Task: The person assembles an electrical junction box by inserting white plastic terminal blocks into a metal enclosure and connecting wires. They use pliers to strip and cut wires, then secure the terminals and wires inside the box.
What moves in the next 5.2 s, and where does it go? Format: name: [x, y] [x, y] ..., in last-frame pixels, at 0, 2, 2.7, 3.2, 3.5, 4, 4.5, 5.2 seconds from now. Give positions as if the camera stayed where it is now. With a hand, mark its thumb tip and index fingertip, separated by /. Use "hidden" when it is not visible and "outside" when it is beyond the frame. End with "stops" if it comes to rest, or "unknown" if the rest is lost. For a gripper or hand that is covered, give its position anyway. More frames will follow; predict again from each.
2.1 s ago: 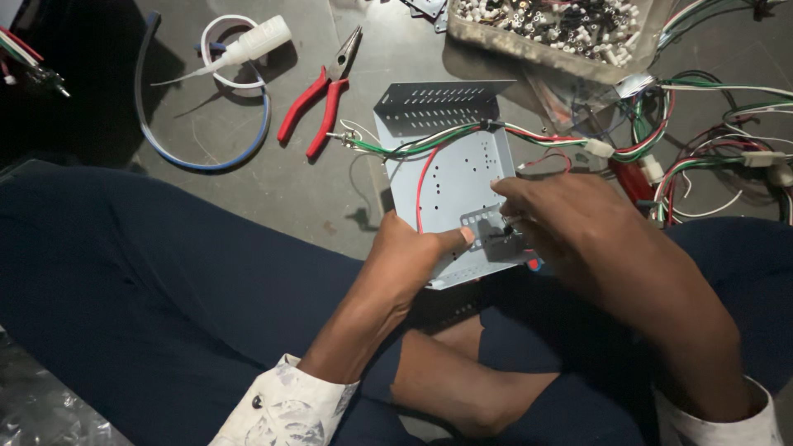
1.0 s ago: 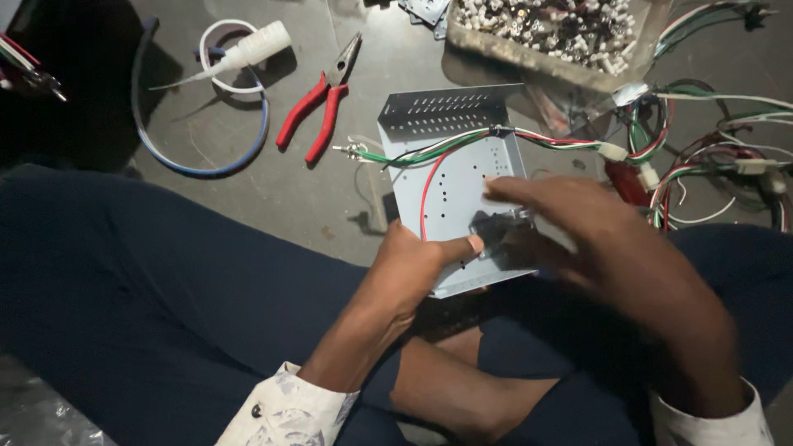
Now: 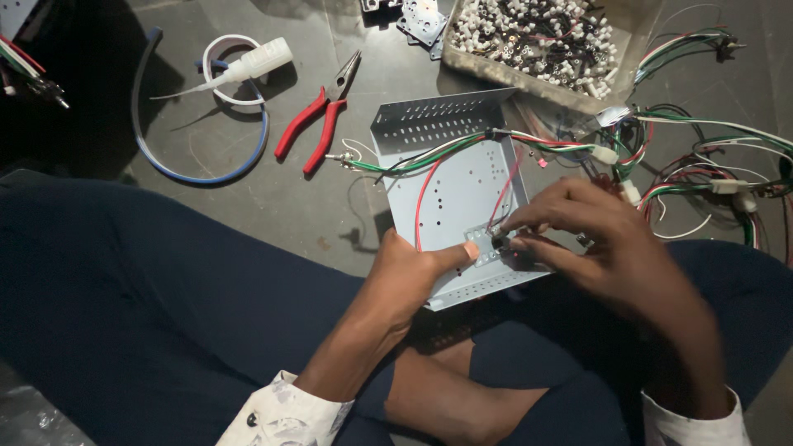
left hand: [475, 253]/[473, 229] [482, 244]/[480, 223] [481, 242]/[473, 212] [478, 247]/[471, 220] [476, 250]/[469, 225] stops
right hand: [526, 253]/[513, 224] [533, 39]/[531, 33] unknown

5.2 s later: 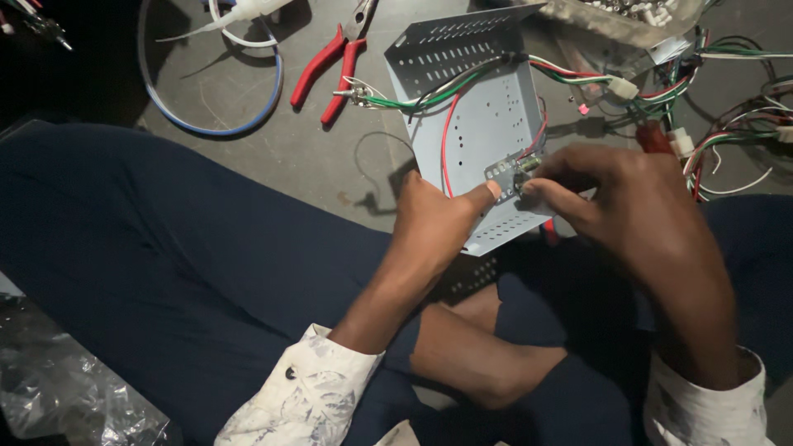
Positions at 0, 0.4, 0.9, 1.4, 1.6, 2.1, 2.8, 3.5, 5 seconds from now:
right hand: [534, 191]/[543, 173] [537, 196]/[536, 173] [527, 191]/[548, 191] [529, 199]/[546, 188] [531, 195]/[545, 195] [524, 191]/[543, 202] [522, 196]/[537, 191] [523, 186]/[540, 183] [527, 187]/[539, 191]

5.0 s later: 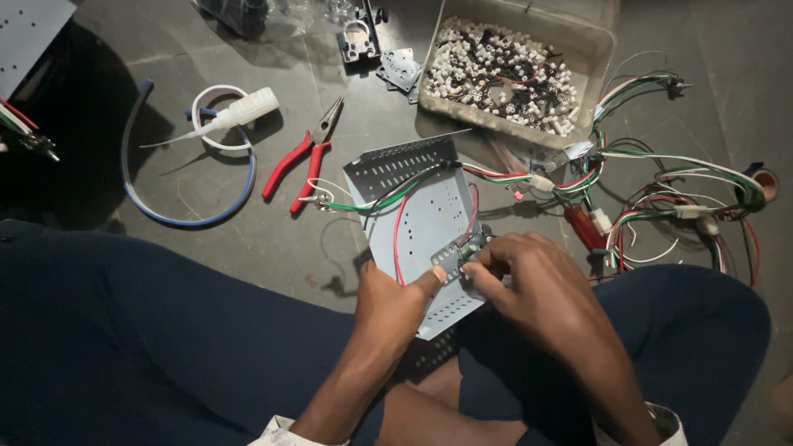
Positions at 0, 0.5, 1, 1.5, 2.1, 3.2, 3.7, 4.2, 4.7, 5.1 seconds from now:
grey perforated metal enclosure with wires: [424, 233] [424, 233] [416, 240] [416, 239] [416, 239] [407, 203] [409, 203] [405, 201] [410, 201] [401, 206]
small circuit module with slotted metal plate: [455, 256] [453, 256] [442, 267] [444, 269] [445, 266] [453, 237] [453, 239] [450, 237] [456, 239] [445, 236]
left hand: [442, 271]/[437, 252] [438, 269]/[430, 247] [437, 274]/[425, 264] [430, 279]/[422, 274] [430, 276]/[422, 271] [433, 257]/[430, 230] [431, 257]/[431, 232] [430, 256]/[429, 231] [435, 257]/[435, 234] [426, 256]/[427, 238]
right hand: [470, 272]/[482, 274] [467, 265]/[484, 268] [454, 271]/[465, 274] [468, 278]/[474, 267] [506, 175]/[507, 163] [490, 242]/[468, 242] [471, 254]/[456, 239] [478, 251]/[454, 239] [482, 240]/[458, 238] [570, 186]/[556, 196]

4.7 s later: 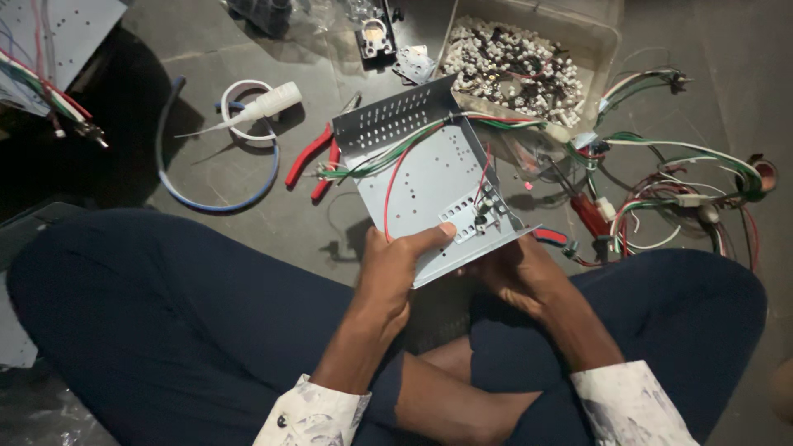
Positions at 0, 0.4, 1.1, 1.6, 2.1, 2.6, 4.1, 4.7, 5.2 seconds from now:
grey perforated metal enclosure with wires: [425, 183] [418, 186] [435, 191] [435, 193] [434, 193] [434, 191] [439, 194] stops
small circuit module with slotted metal plate: [468, 216] [457, 214] [469, 213] [467, 213] [466, 211] [466, 214] [482, 227] stops
left hand: [450, 231]/[449, 212] [441, 231]/[441, 217] [453, 222]/[448, 206] [453, 222]/[449, 210] [450, 221]/[449, 211] [452, 223]/[449, 209] [462, 239]/[458, 216] stops
right hand: [492, 221]/[469, 221] [573, 170]/[561, 180] [521, 80]/[507, 58] [503, 72]/[498, 57] [493, 77]/[498, 65] [530, 44]/[525, 33] [504, 257]/[492, 240] [496, 252]/[488, 237] [526, 260]/[501, 242]

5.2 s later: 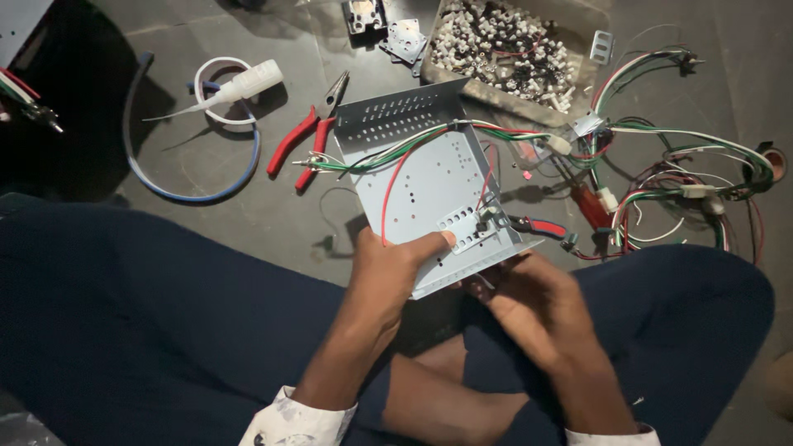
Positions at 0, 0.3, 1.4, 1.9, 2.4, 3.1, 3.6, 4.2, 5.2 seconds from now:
right hand: [518, 261]/[492, 240] [542, 247]/[511, 240] [516, 232]/[490, 229] [509, 226]/[517, 198] [493, 241]/[488, 212] [493, 238]/[485, 213] [507, 242]/[483, 209] [553, 74]/[551, 58] [487, 60]/[489, 43]

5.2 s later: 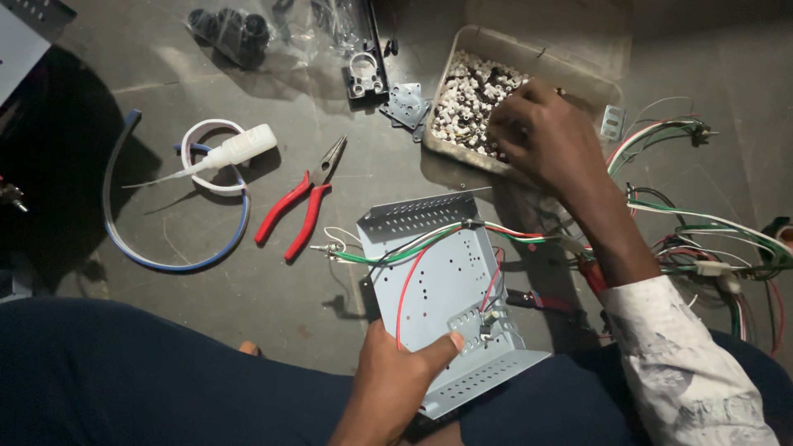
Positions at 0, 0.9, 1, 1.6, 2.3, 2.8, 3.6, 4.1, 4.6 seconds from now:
small circuit module with slotted metal plate: [475, 328] [471, 335] [469, 337] stops
left hand: [459, 340]/[451, 308] [455, 349]/[449, 322] [451, 352]/[445, 327] [451, 353]/[441, 337] stops
right hand: [496, 139]/[499, 122] [561, 176]/[574, 171] [541, 272]/[543, 249] [486, 367]/[489, 343] [476, 362]/[487, 346] [481, 360]/[494, 352] [482, 348]/[501, 351] [525, 381]/[502, 347] [496, 369]/[495, 350]

